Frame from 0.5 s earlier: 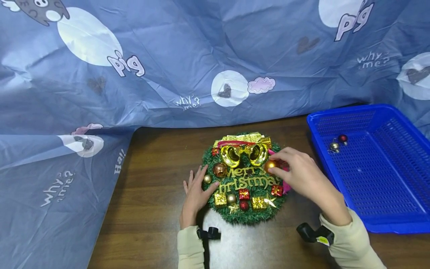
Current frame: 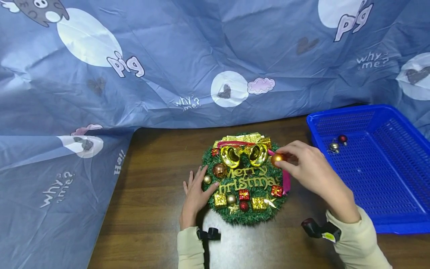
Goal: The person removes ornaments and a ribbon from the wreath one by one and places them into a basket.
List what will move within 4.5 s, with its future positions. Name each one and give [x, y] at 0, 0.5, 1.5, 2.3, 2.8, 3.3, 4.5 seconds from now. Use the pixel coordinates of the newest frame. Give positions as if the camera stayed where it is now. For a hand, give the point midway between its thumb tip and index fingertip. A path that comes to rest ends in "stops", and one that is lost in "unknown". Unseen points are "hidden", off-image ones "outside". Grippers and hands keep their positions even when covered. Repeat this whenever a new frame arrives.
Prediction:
orange ball ornament: [277, 159] [285, 153] [307, 145] [324, 141] [335, 139] [340, 140] [348, 146]
right hand: [271, 157] [278, 150] [300, 142] [318, 138] [328, 136] [333, 136] [337, 141]

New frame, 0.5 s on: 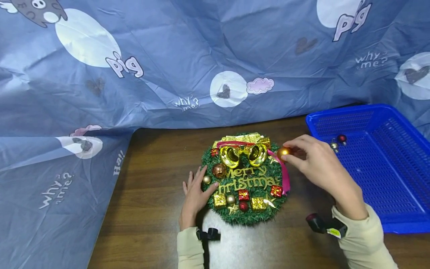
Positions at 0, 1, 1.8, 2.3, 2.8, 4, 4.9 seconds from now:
orange ball ornament: [284, 153] [306, 145] [323, 141] [334, 139] [339, 140] [347, 145] hidden
right hand: [278, 150] [299, 142] [317, 138] [328, 136] [332, 136] [336, 141] unknown

